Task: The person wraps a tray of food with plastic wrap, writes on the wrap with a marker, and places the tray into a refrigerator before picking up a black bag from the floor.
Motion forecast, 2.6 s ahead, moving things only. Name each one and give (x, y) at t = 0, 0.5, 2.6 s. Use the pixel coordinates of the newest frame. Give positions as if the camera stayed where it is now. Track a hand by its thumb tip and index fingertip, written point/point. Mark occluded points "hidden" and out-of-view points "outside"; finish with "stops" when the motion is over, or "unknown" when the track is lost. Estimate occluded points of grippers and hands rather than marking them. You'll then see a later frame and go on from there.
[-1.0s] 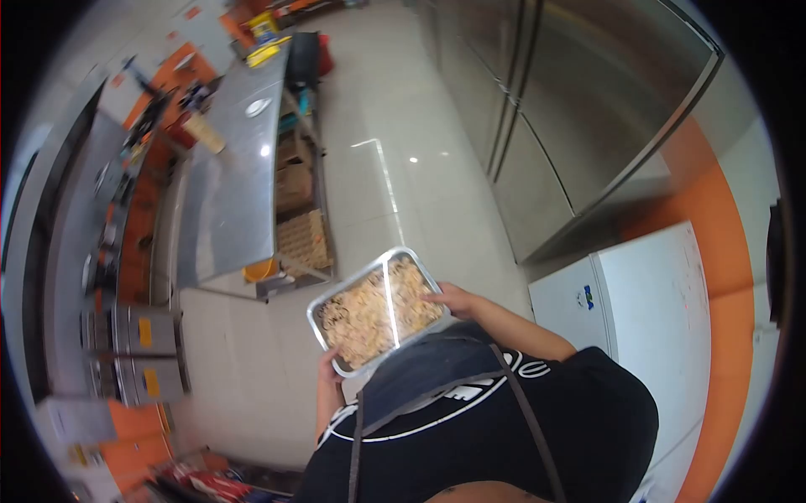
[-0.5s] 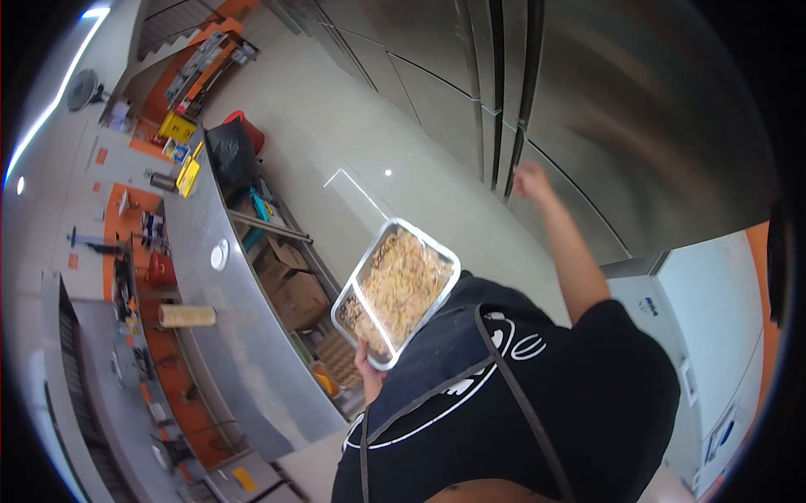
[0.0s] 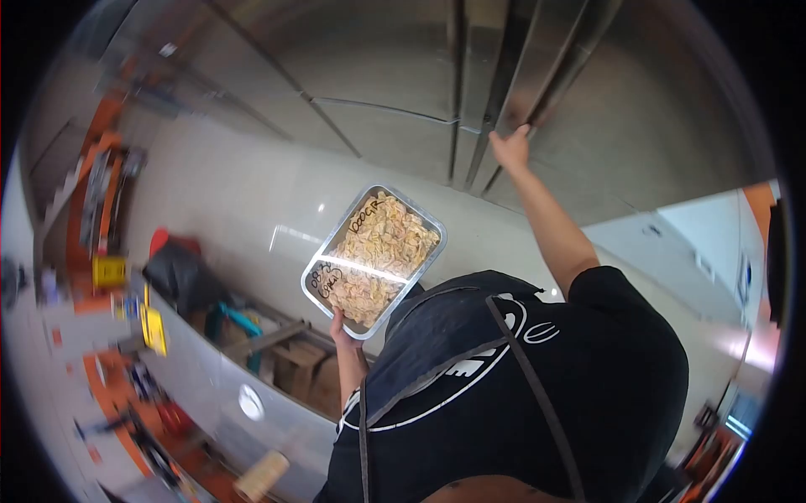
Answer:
plastic-wrapped metal food tray: (373, 262) (366, 224) (317, 226)
stainless steel refrigerator door: (642, 107) (636, 319) (554, 387)
left hand: (335, 307)/(345, 291) (317, 213)/(335, 212) (262, 209)/(279, 212)
right hand: (493, 139)/(520, 132) (493, 332)/(501, 339) (388, 330)/(394, 345)

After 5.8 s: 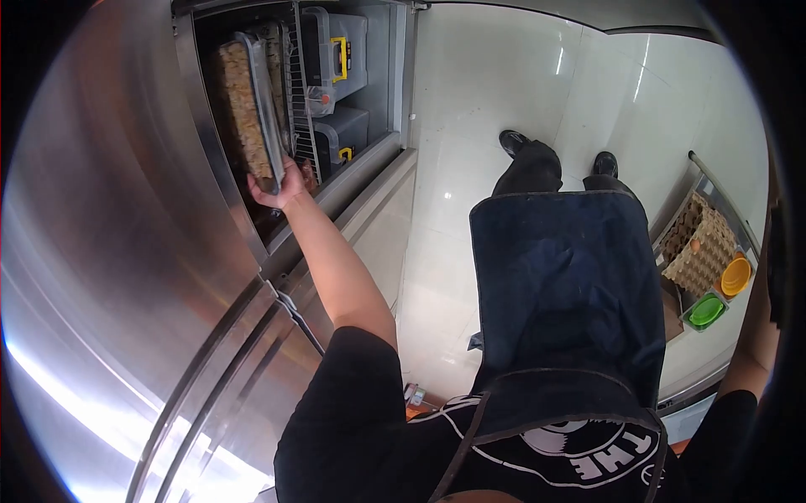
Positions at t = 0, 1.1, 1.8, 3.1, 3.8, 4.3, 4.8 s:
plastic-wrapped metal food tray: (252, 111) (225, 108) hidden hidden hidden hidden hidden
stainless steel refrigerator door: (630, 13) (641, 24) (668, 16) (328, 440) (328, 440) hidden hidden
left hand: (247, 179)/(246, 157) (220, 168)/(220, 159) (233, 182)/(233, 176) (615, 362)/(621, 359) (522, 399)/(525, 393) (509, 347)/(510, 340) (506, 325)/(512, 322)
right hand: (271, 104)/(240, 114) outside unknown

